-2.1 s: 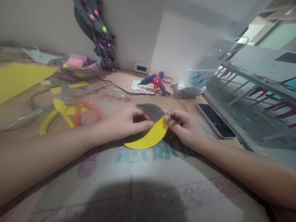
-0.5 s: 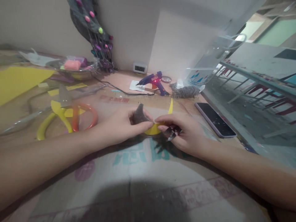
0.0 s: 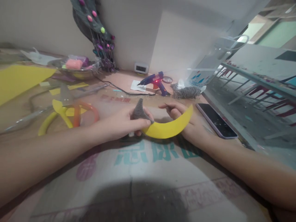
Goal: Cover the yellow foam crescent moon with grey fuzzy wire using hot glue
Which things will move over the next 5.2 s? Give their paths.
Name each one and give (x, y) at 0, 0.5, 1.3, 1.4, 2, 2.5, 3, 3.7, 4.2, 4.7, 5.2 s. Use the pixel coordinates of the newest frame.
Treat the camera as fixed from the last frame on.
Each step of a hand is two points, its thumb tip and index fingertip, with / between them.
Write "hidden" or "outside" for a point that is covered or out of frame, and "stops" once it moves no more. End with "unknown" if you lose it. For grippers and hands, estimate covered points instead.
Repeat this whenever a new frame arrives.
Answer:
yellow foam crescent partly wrapped in grey: (160, 130) (158, 133) (156, 138) stops
small metal thread snips: (169, 110) (161, 120) (159, 126) stops
left hand: (151, 123)/(151, 123) (153, 125)/(152, 126) (148, 129)/(148, 131) (147, 128)/(149, 131) (149, 128)/(151, 130) (149, 129)/(150, 131) stops
right hand: (171, 109)/(163, 107) (164, 124)/(155, 115) (160, 128)/(154, 122) (160, 129)/(154, 122) (159, 130)/(155, 124) (159, 131)/(154, 123) (162, 129)/(157, 123) (159, 129)/(155, 121) stops

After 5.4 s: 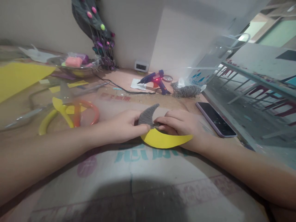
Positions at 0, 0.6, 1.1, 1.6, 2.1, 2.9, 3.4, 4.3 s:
yellow foam crescent partly wrapped in grey: (156, 138) (160, 135) (160, 136) (161, 124) (162, 125) (160, 128) (164, 134) (155, 134)
small metal thread snips: (158, 125) (170, 121) (172, 119) (183, 107) (194, 124) (188, 129) (181, 152) (166, 154)
left hand: (148, 129)/(151, 131) (154, 127)/(155, 128) (155, 128)/(158, 128) (155, 118)/(153, 121) (155, 117)/(153, 119) (154, 117)/(151, 120) (155, 117)/(150, 111) (152, 121)/(155, 111)
right hand: (158, 128)/(155, 122) (158, 127)/(163, 128) (156, 123)/(161, 126) (174, 107)/(168, 118) (170, 118)/(169, 125) (169, 125)/(173, 133) (168, 139)/(168, 144) (153, 151)/(156, 142)

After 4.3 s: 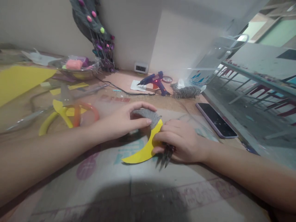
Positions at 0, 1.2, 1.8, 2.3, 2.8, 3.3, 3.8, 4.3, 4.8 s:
yellow foam crescent partly wrapped in grey: (154, 136) (158, 134) (158, 135) (159, 131) (161, 123) (160, 130) (157, 134) stops
small metal thread snips: (166, 155) (177, 124) (176, 125) (179, 126) (183, 119) (183, 123) (176, 125) stops
left hand: (152, 122)/(154, 112) (153, 127)/(156, 125) (154, 121)/(151, 129) (158, 133)/(147, 138) (153, 117)/(153, 124) (152, 118)/(151, 121) (154, 127)/(151, 131) (151, 123)/(148, 133) (151, 122)/(146, 133)
right hand: (153, 153)/(156, 144) (161, 120)/(165, 129) (160, 121)/(163, 129) (163, 119)/(165, 126) (168, 111)/(171, 121) (166, 117)/(168, 125) (161, 121)/(166, 130) stops

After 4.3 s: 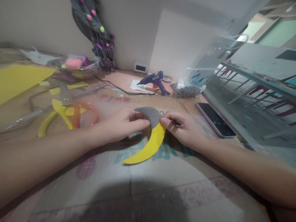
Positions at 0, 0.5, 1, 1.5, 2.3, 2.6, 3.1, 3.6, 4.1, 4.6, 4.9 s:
yellow foam crescent partly wrapped in grey: (157, 134) (156, 136) (164, 138) (155, 140) (154, 142) (154, 142) (155, 147) (157, 144) (156, 138) (151, 136) (153, 139)
small metal thread snips: (176, 124) (175, 125) (172, 120) (167, 118) (171, 123) (171, 123) (170, 125) (170, 126) (162, 124) (170, 103) (152, 107)
left hand: (151, 123)/(148, 132) (151, 122)/(146, 133) (155, 131)/(166, 122) (154, 116)/(154, 122) (154, 122)/(148, 129) (155, 122)/(153, 127) (154, 124)/(155, 129) (159, 128)/(161, 123) (156, 120)/(160, 122) (153, 119)/(144, 129) (156, 122)/(146, 131)
right hand: (160, 120)/(165, 129) (159, 121)/(165, 130) (158, 121)/(161, 129) (167, 120)/(156, 118) (157, 128)/(161, 133) (156, 130)/(159, 131) (154, 132)/(162, 133) (154, 130)/(159, 132) (163, 128)/(158, 121) (168, 110)/(161, 97) (155, 111)/(147, 103)

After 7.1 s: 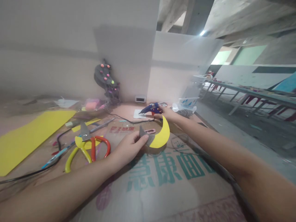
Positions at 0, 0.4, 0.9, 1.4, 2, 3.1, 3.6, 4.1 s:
yellow foam crescent partly wrapped in grey: (160, 138) (160, 138) (158, 133) (155, 132) (155, 134) stops
blue hot glue gun: (153, 109) (161, 103) (176, 139) (174, 141) hidden (173, 144) stops
left hand: (150, 136)/(147, 144) (147, 133)/(144, 144) (147, 131)/(143, 143) (146, 131)/(142, 138) (146, 132)/(143, 139) stops
right hand: (154, 117)/(154, 112) (158, 110)/(159, 110) (170, 144)/(172, 140) (168, 148)/(170, 150) unknown

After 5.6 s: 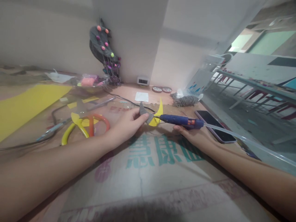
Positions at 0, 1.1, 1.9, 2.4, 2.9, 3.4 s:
yellow foam crescent partly wrapped in grey: (156, 120) (154, 121) (167, 119) (165, 120) (157, 113) (157, 115)
blue hot glue gun: (180, 121) (179, 119) (183, 93) (156, 89) stops
right hand: (171, 124)/(173, 125) (173, 123)/(172, 124) (174, 99)/(174, 98) (153, 93)/(155, 97) (168, 105)/(166, 105) (152, 140)/(152, 143)

